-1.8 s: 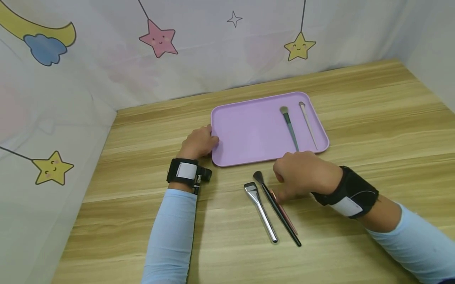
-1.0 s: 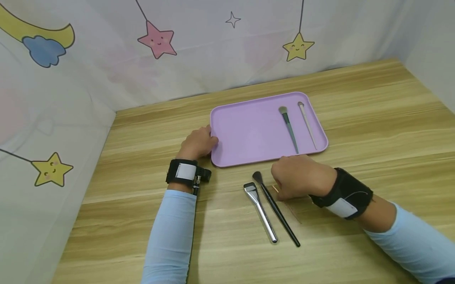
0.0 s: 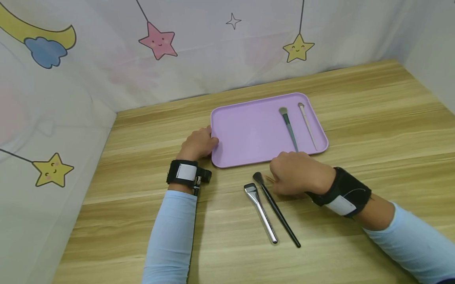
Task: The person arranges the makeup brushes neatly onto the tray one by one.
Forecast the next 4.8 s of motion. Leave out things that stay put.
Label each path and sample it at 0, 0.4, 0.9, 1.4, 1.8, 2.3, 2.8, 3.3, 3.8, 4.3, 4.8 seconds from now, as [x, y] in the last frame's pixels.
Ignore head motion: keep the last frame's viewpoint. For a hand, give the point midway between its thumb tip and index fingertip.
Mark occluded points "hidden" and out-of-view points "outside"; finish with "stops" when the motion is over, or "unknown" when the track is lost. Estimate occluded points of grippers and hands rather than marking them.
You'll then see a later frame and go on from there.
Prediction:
thin pink makeup brush: [272, 180] [266, 173] [264, 167] [263, 160] [263, 158] [264, 156] [264, 154] [266, 153] [266, 150] stops
right hand: [278, 183] [275, 177] [269, 171] [266, 167] [267, 165] [267, 163] [267, 163] [267, 161] [267, 159] [267, 157] [267, 154]

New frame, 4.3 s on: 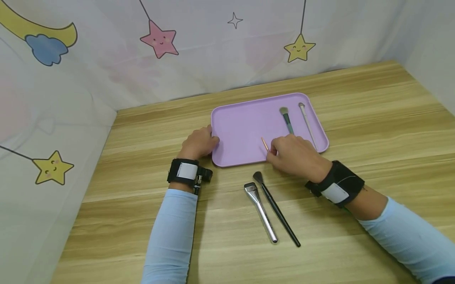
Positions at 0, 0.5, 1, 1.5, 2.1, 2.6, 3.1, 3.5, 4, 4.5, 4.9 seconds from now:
thin pink makeup brush: [267, 148] [268, 147] [269, 145] [270, 144] [272, 141] [270, 136] [271, 135] [272, 134] [271, 136] stops
right hand: [268, 156] [267, 153] [268, 151] [269, 149] [270, 146] [269, 142] [271, 142] [272, 142] [271, 140] [275, 145] [273, 147]

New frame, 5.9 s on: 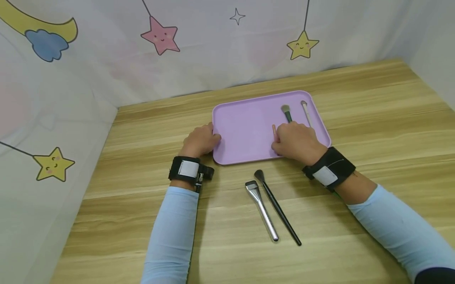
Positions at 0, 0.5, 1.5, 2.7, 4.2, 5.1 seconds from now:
right hand: [278, 146] [278, 146] [276, 150] [274, 153] [271, 157] [270, 161]

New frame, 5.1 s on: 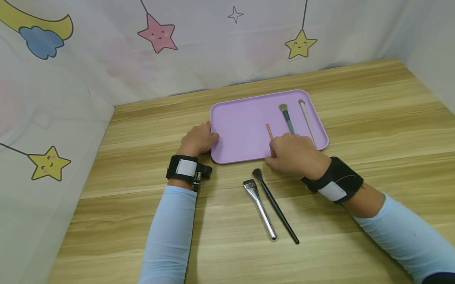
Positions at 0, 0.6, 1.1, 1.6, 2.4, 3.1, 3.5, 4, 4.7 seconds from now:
black makeup brush: [274, 204] [274, 204] [274, 204] [274, 204] [274, 204] [274, 204] [274, 204] [274, 205] [278, 194]
right hand: [268, 160] [268, 163] [269, 165] [269, 167] [266, 173] [264, 176] [265, 178] [264, 187] [272, 187]

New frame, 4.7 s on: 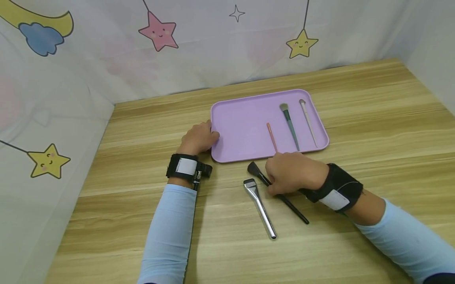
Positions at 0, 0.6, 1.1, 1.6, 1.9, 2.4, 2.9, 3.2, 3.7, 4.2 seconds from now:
black makeup brush: [278, 193] [270, 177] [263, 164] [261, 162] [260, 163] [258, 158] [258, 158] [258, 160] stops
right hand: [273, 186] [265, 176] [257, 165] [255, 162] [254, 163] [253, 160] stops

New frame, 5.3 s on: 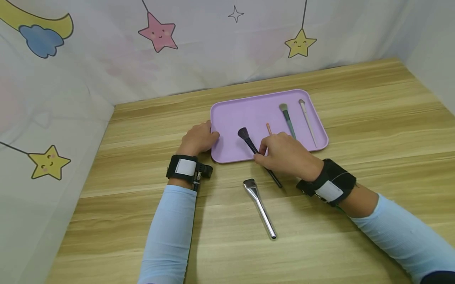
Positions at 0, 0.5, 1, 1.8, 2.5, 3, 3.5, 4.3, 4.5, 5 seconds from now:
black makeup brush: [260, 157] [259, 153] [258, 148] [259, 144] [258, 142] [255, 140] [256, 136] [253, 131] stops
right hand: [254, 158] [254, 154] [254, 149] [255, 145] [255, 143] [253, 140] [253, 138] [252, 134] stops

